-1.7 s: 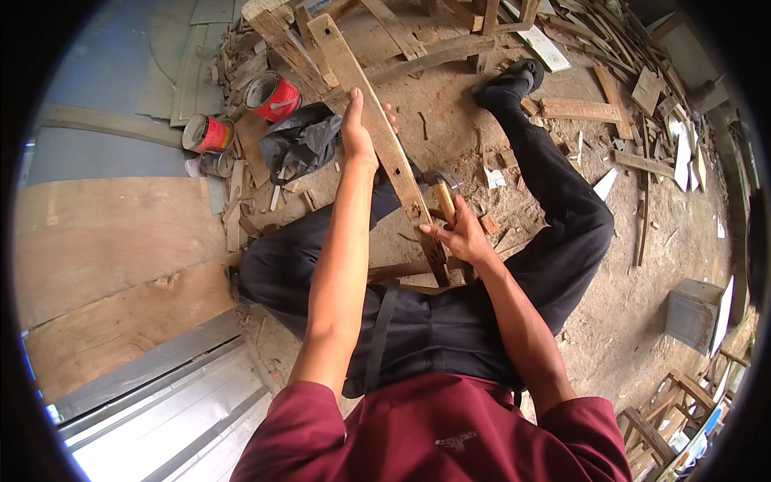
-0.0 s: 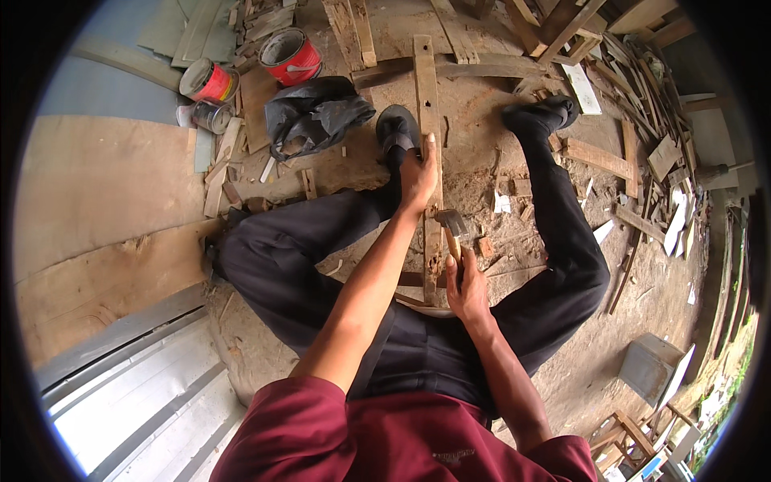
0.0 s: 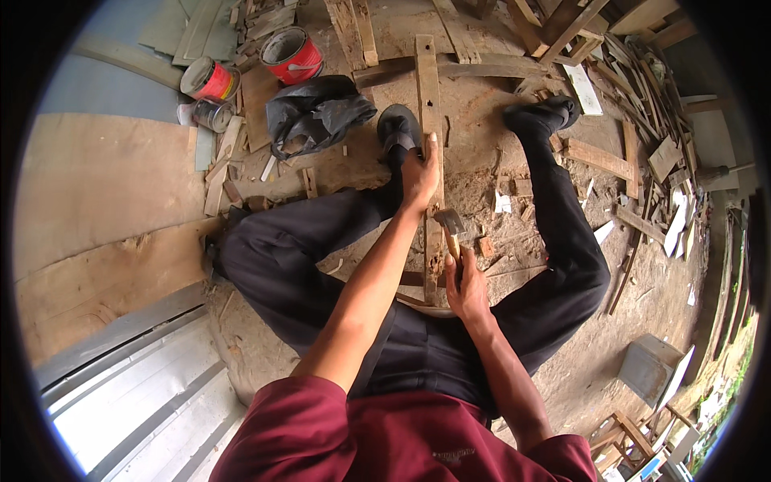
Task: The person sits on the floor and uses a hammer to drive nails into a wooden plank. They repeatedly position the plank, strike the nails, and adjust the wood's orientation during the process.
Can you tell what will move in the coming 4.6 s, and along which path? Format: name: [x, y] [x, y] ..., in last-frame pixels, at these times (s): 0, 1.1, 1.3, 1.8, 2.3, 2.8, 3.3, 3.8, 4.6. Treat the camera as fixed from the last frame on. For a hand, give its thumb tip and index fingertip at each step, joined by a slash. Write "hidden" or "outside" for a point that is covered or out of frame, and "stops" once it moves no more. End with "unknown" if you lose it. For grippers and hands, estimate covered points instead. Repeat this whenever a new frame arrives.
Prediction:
wooden plank with holes: [432, 169] [435, 161] [439, 161] [443, 160] [443, 164] [446, 167] [425, 149] [410, 135] [358, 208]
claw hammer with wooden handle: [454, 249] [466, 249] [463, 250] [490, 260] [490, 244] [479, 242] [501, 226] [501, 231] [447, 223]
left hand: [434, 137]/[430, 157] [441, 131]/[431, 151] [441, 132]/[432, 148] [446, 134]/[432, 149] [448, 136]/[431, 145] [452, 139]/[429, 145] [434, 122]/[412, 115] [434, 149]/[413, 125] [418, 235]/[405, 185]
right hand: [452, 259]/[459, 249] [458, 259]/[468, 255] [459, 259]/[469, 252] [470, 258]/[475, 252] [476, 250]/[480, 246] [473, 240]/[478, 235] [483, 225]/[486, 243] [484, 225]/[487, 243] [450, 189]/[437, 202]

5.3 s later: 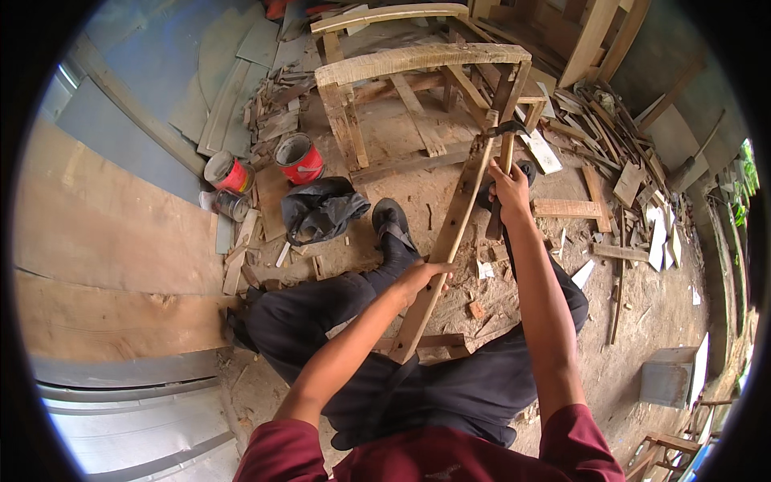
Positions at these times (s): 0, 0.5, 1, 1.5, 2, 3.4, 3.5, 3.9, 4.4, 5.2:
wooden plank with holes: [448, 243] [410, 246] [411, 252] [413, 249] [415, 246] [423, 245] [428, 241] [424, 242] [412, 249] [415, 248]
claw hammer with wooden handle: [505, 169] [453, 273] [435, 261] [437, 248] [434, 247] [466, 272] [466, 273] [466, 274] [457, 276] [434, 208]
left hand: [451, 268]/[448, 272] [426, 282]/[418, 278] [424, 285]/[416, 281] [430, 288]/[417, 285] [429, 287]/[418, 286] [439, 286]/[406, 276] [438, 286]/[409, 274] [437, 286]/[408, 273] [410, 290]/[415, 274] [423, 282]/[412, 276]
right hand: [488, 164]/[492, 168] [450, 270]/[447, 268] [429, 264]/[432, 278] [434, 251]/[431, 264] [433, 248]/[440, 266] [462, 268]/[459, 287] [463, 269]/[460, 289] [462, 270]/[458, 289] [465, 273]/[452, 269] [418, 182]/[424, 194]

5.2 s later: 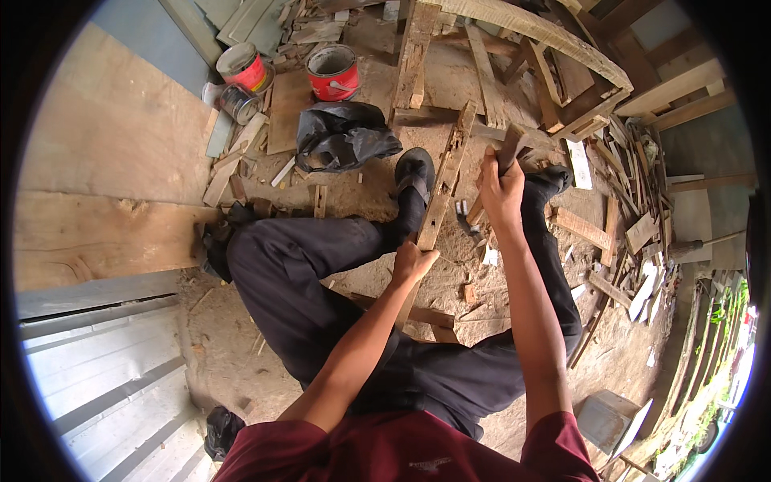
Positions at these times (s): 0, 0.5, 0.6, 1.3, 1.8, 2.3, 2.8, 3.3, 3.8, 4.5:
claw hammer with wooden handle: [489, 187] [459, 162] [457, 160] [431, 151] [448, 154] [449, 151] [428, 153] [432, 154] [458, 153] [438, 155]
right hand: [484, 152]/[483, 166] [444, 129]/[452, 138] [442, 126]/[450, 135] [402, 121]/[419, 129] [418, 112]/[431, 122] [419, 111]/[433, 126] [390, 119]/[409, 130] [393, 116]/[410, 128] [433, 106]/[439, 121] [398, 113]/[415, 120]

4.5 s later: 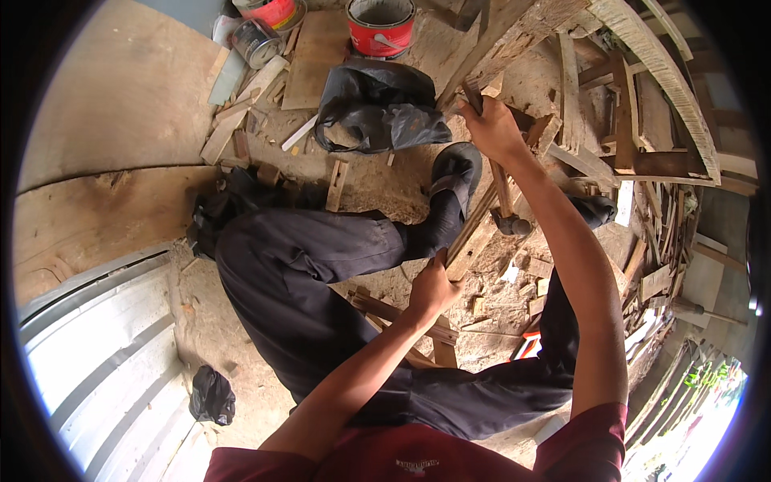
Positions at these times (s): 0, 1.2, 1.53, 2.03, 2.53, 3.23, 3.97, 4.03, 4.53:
claw hammer with wooden handle: [495, 166] [530, 186] [506, 170] [508, 169] [558, 231] [522, 190] [515, 196] [523, 200] [525, 197]
right hand: [460, 100]/[477, 112] [528, 105]/[525, 128] [489, 93]/[498, 110] [488, 92]/[494, 113] [589, 185]/[581, 203] [517, 178]/[530, 176] [502, 196]/[517, 191] [509, 199]/[523, 195] [513, 193]/[530, 189]

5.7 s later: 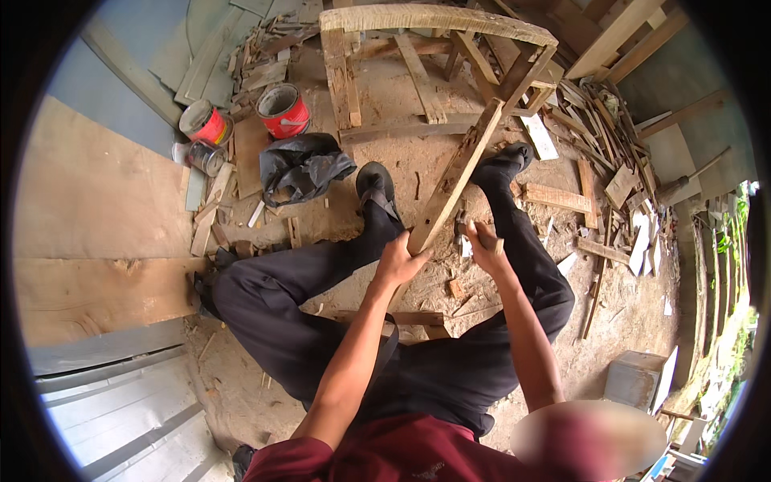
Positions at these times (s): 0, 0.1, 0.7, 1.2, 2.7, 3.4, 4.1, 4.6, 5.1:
wooden plank with holes: [441, 202] [441, 200] [361, 172] [368, 159] [362, 160] [367, 165] [358, 169] [378, 162] [386, 161]
claw hammer with wooden handle: [479, 235] [477, 240] [461, 252] [448, 253] [418, 214] [426, 216] [435, 214] [480, 234] [486, 236]
left hand: [430, 253]/[417, 238] [430, 248]/[419, 232] [354, 180]/[357, 160] [336, 140]/[342, 118] [346, 134]/[307, 111] [352, 143]/[313, 121] [338, 152]/[309, 124] [295, 177]/[273, 149] [364, 229]/[337, 233]
right hand: [470, 223]/[469, 233] [465, 230]/[462, 238] [459, 244]/[454, 250] [446, 257]/[444, 244] [414, 219]/[418, 226] [420, 224]/[424, 229] [426, 221]/[427, 229] [471, 227]/[462, 235] [482, 224]/[473, 237]

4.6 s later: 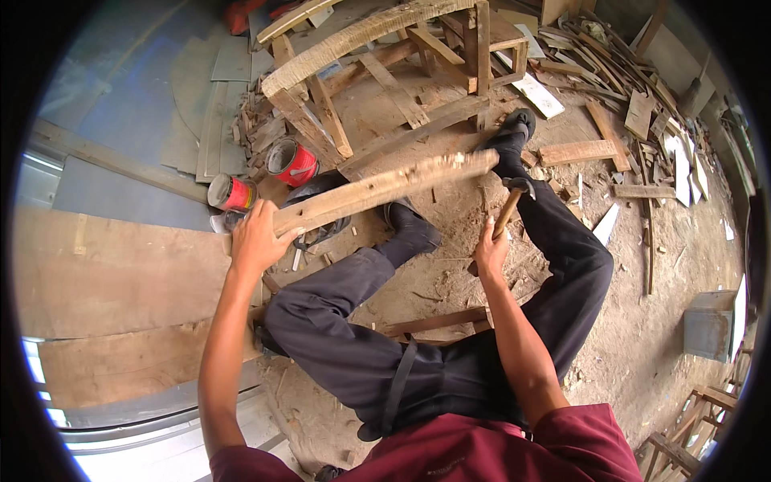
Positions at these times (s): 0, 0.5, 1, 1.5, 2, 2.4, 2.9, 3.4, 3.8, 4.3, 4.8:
wooden plank with holes: [367, 193] [376, 188] [410, 206] [420, 203] [426, 200] [427, 197] [429, 197] [427, 200] [424, 194] [430, 195] [431, 195]
claw hammer with wooden handle: [501, 223] [506, 223] [487, 221] [441, 213] [443, 197] [454, 201] [442, 206] [446, 198] [457, 202] [438, 184] [451, 173]
left hand: [300, 231]/[274, 214] [375, 256]/[356, 265] [432, 288]/[408, 274] [448, 276]/[434, 273] [452, 276]/[436, 277] [451, 275]/[436, 275] [452, 275]/[438, 274] [450, 276]/[436, 277] [448, 274]/[433, 270] [453, 270]/[435, 265] [454, 271]/[437, 267]
right hand: [490, 219]/[484, 229] [497, 213]/[494, 228] [474, 219]/[475, 231] [439, 228]/[449, 238] [435, 214]/[446, 217] [443, 221]/[453, 220] [442, 218]/[449, 216] [434, 214]/[442, 214] [449, 217]/[457, 217] [443, 194]/[455, 195] [454, 192]/[463, 189]

